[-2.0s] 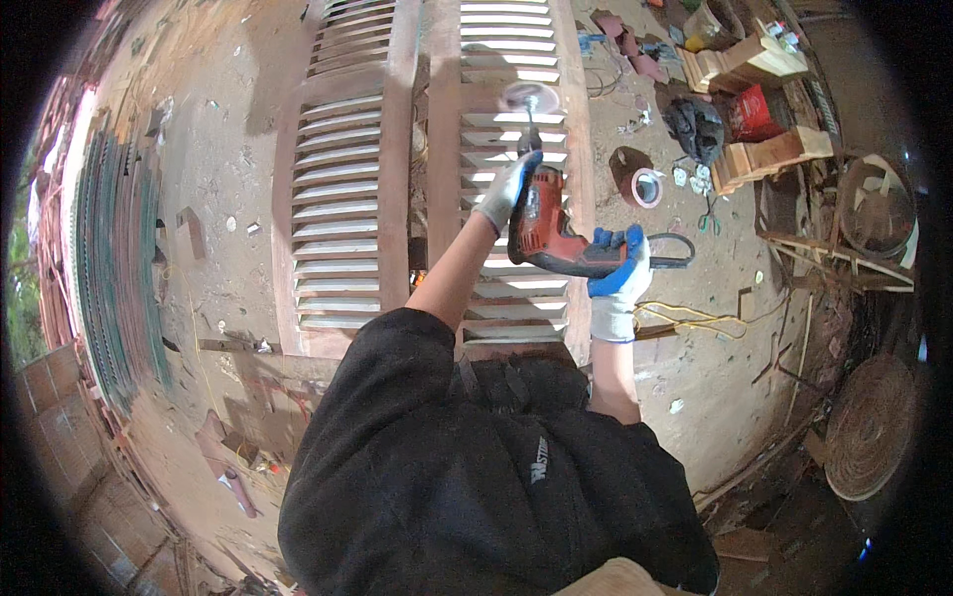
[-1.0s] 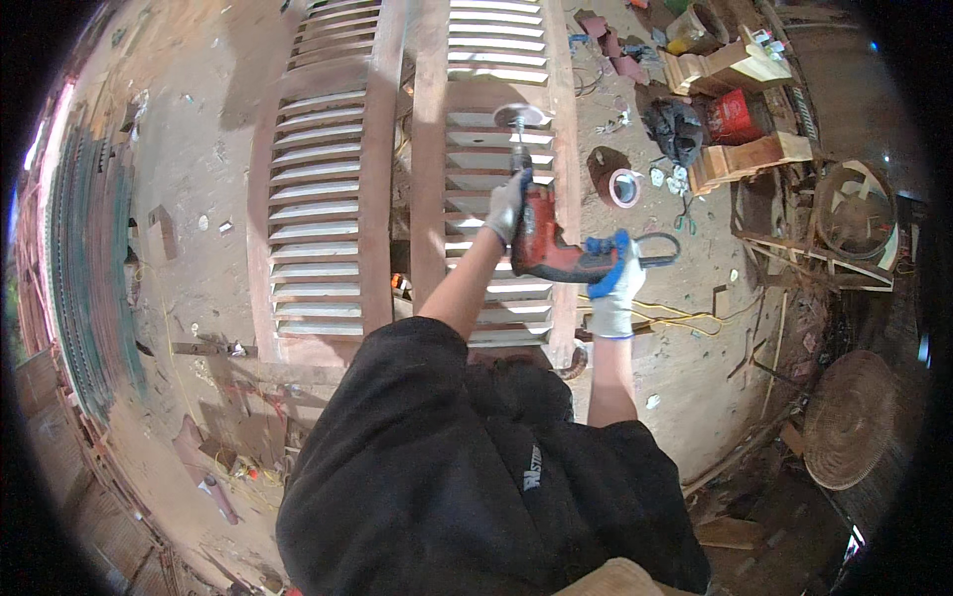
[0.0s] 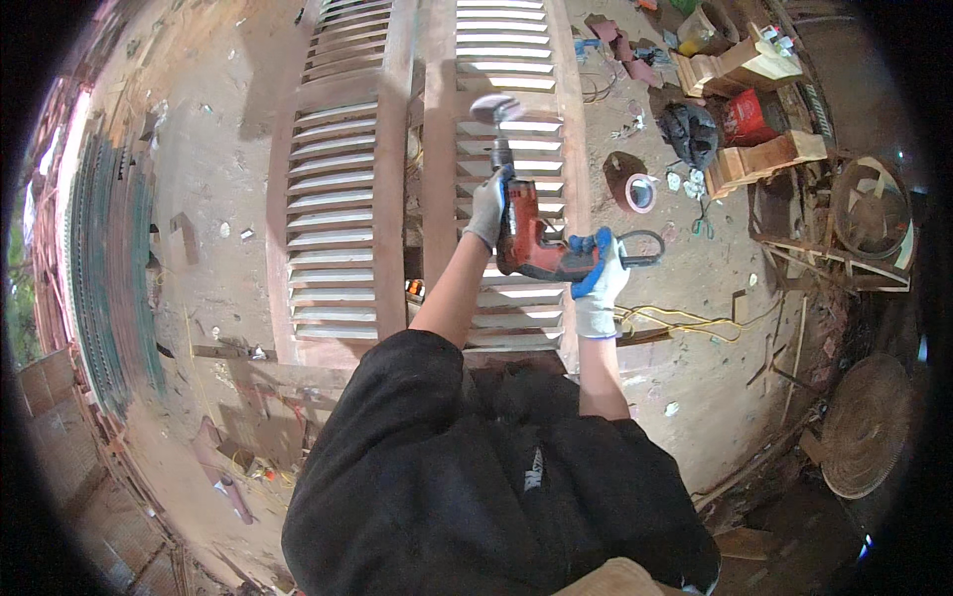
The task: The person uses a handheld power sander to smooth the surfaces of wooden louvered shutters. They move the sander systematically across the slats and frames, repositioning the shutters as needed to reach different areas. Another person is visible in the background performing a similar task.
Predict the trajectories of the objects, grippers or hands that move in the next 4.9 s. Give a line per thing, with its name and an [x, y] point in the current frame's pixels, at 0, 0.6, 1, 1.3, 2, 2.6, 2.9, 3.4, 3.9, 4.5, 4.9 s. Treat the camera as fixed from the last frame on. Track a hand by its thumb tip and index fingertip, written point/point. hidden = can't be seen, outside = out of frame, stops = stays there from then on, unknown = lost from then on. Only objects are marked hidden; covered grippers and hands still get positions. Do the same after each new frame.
red power drill with sanding disc: [520, 226] [502, 364] [484, 417] [529, 474] [572, 455] [563, 451] [619, 428] [715, 405] [729, 396] [748, 383] [790, 346]
left hand: [505, 167]/[517, 178] [470, 302]/[511, 309] [450, 367]/[489, 367] [492, 445]/[523, 432] [529, 432]/[562, 415] [512, 449]/[536, 423] [575, 428]/[597, 404] [693, 416]/[700, 381] [710, 408]/[720, 368] [749, 373]/[743, 346] [757, 309]/[753, 290]
right hand: [607, 230]/[603, 241] [570, 431]/[571, 421] [603, 432]/[617, 423] [625, 423]/[631, 415] [796, 412]/[784, 395] [780, 312]/[760, 303] [816, 289]/[797, 277] [878, 297]/[871, 283] [811, 234]/[803, 225] [800, 283]/[784, 286] [836, 322]/[810, 322]

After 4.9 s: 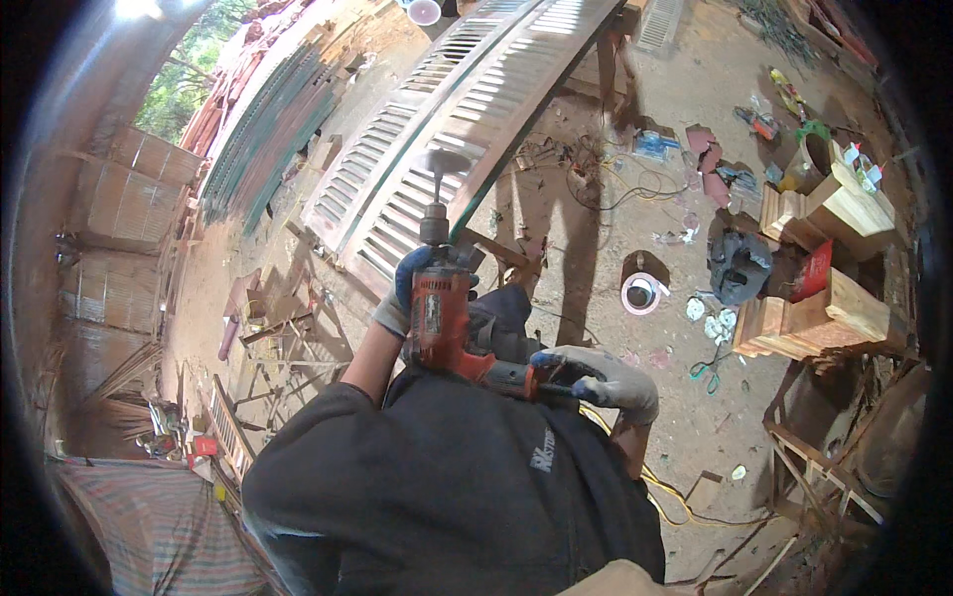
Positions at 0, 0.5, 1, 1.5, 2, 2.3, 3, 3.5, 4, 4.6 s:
red power drill with sanding disc: [439, 313] [459, 216] [450, 164] [425, 169] [419, 162] [413, 161] [445, 179] [444, 186] [441, 185] [436, 181]
left hand: [423, 248]/[457, 253] [470, 169]/[486, 177] [457, 132]/[469, 140] [440, 141]/[453, 147] [434, 132]/[444, 136] [429, 123]/[435, 126] [459, 143]/[466, 148] [453, 151]/[462, 154] [444, 146]/[452, 150] [452, 146]/[460, 152]
right hand: [581, 389]/[542, 363] [494, 218]/[487, 223] [452, 152]/[457, 163] [432, 151]/[440, 171] [428, 142]/[433, 162] [427, 144]/[428, 165] [457, 150]/[451, 166] [455, 169]/[455, 187] [452, 167]/[455, 181] [449, 158]/[451, 177]

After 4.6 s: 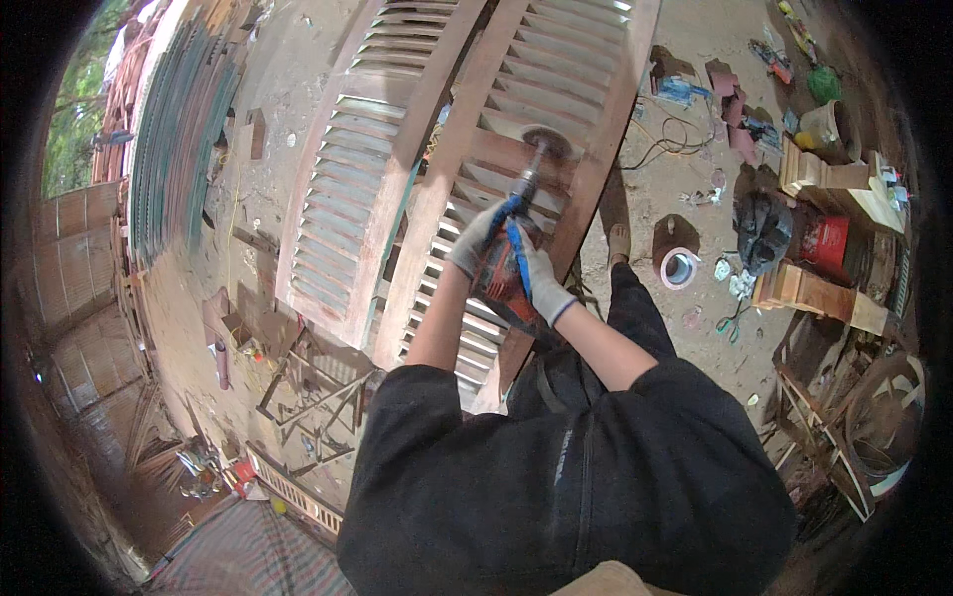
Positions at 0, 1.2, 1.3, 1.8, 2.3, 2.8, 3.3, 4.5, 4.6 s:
red power drill with sanding disc: [503, 264] [458, 219] [459, 217] [545, 249] [585, 246] [599, 245] [616, 239] [533, 230] [539, 232]
left hand: [514, 200]/[526, 205] [481, 146]/[492, 152] [486, 148]/[497, 151] [545, 181]/[554, 194] [570, 183]/[577, 204] [587, 183]/[601, 190] [599, 179]/[617, 184] [530, 161]/[538, 176] [540, 168]/[548, 180]
right hand: [518, 227]/[511, 238] [476, 168]/[465, 185] [475, 169]/[464, 186] [552, 203]/[544, 221] [593, 208]/[574, 212] [611, 209]/[594, 207] [621, 197]/[605, 215] [543, 190]/[524, 193] [554, 194]/[535, 198]

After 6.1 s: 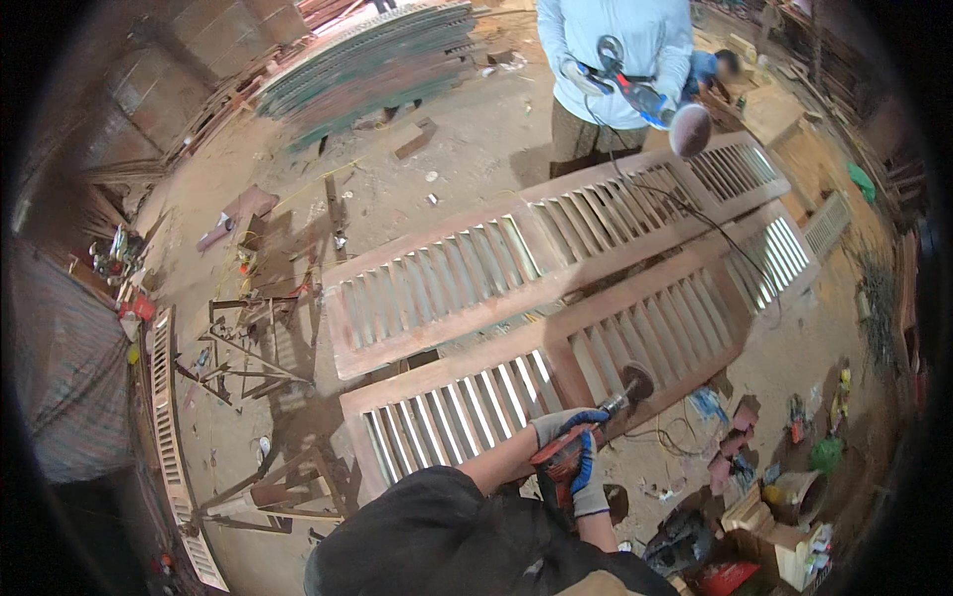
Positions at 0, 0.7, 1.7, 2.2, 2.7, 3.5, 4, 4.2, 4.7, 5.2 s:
red power drill with sanding disc: [561, 453] [530, 405] [532, 407] [555, 432] [538, 427] [550, 467] [490, 506] [473, 504] [458, 514] [450, 520]
left hand: [599, 414]/[601, 423] [573, 371]/[580, 379] [572, 368]/[576, 377] [589, 391]/[593, 403] [583, 388]/[586, 399] [576, 425]/[586, 430] [458, 456]/[499, 457] [436, 466]/[463, 464] [404, 483]/[432, 482] [392, 498]/[419, 494]
right hand: [588, 433]/[576, 427] [554, 388]/[542, 397] [561, 390]/[537, 397] [583, 416]/[557, 418] [575, 411]/[553, 410] [575, 452]/[557, 447] [495, 491]/[486, 484] [483, 511]/[492, 496] [518, 501]/[526, 487] [515, 505]/[523, 488]

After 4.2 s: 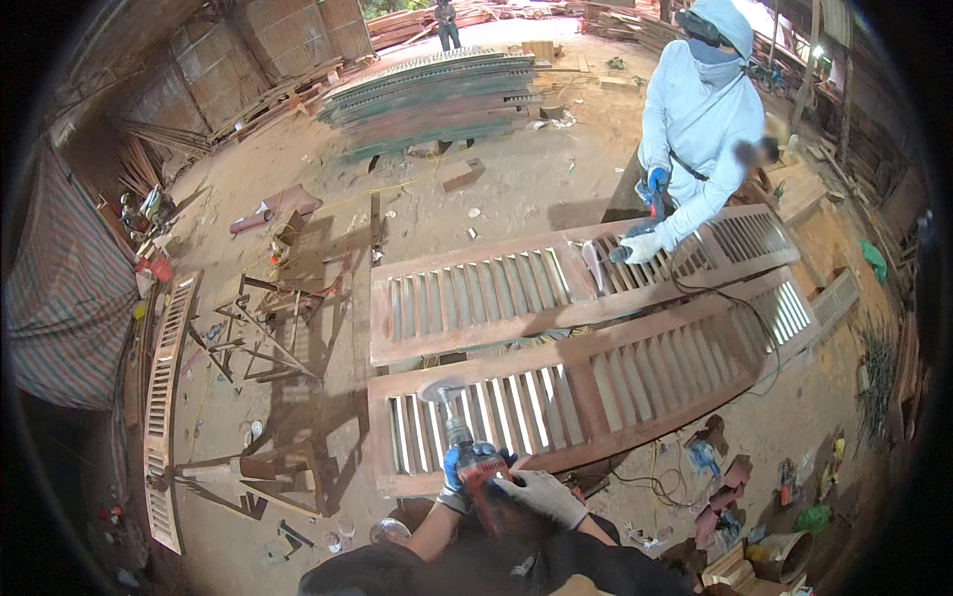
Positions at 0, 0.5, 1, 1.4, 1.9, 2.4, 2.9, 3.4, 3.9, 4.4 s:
red power drill with sanding disc: [487, 487] [475, 489] [466, 495] [472, 489] [516, 476] [599, 422] [577, 403] [553, 380] [563, 376] [586, 429]
left hand: [458, 447]/[483, 451] [426, 455]/[454, 458] [411, 467]/[440, 467] [420, 456]/[451, 462] [498, 437]/[522, 448] [635, 386]/[635, 411] [623, 387]/[618, 394] [606, 366]/[605, 374] [604, 362]/[599, 370] [617, 400]/[616, 407]
right hand: [502, 488]/[508, 481] [540, 477]/[546, 470] [534, 484]/[541, 475] [533, 490]/[540, 478] [553, 525]/[570, 509] [634, 411]/[624, 401] [611, 385]/[606, 389] [592, 364]/[586, 374] [602, 359]/[593, 365] [618, 411]/[605, 403]

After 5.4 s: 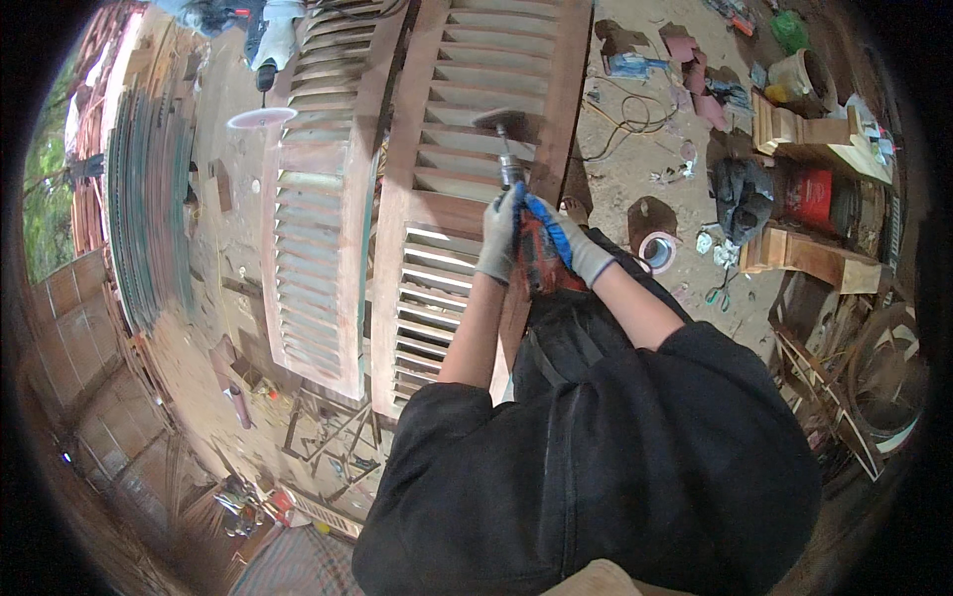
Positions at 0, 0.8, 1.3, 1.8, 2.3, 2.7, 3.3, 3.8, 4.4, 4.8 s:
red power drill with sanding disc: [535, 250] [479, 251] [462, 243] [433, 222] [428, 214] [440, 220] [434, 214] [542, 220] [563, 222] [510, 229]
left hand: [515, 186]/[522, 197] [479, 181]/[489, 185] [471, 174]/[482, 183] [439, 151]/[453, 156] [438, 145]/[448, 151] [445, 150]/[464, 147] [433, 144]/[442, 155] [520, 156]/[523, 177] [535, 160]/[541, 181] [504, 184]/[507, 191]
right hand: [531, 197]/[514, 199] [489, 196]/[480, 207] [475, 191]/[469, 196] [433, 172]/[440, 170] [431, 167]/[435, 169] [439, 168]/[442, 171] [432, 166]/[439, 176] [536, 172]/[517, 177] [554, 178]/[536, 182] [515, 178]/[507, 188]

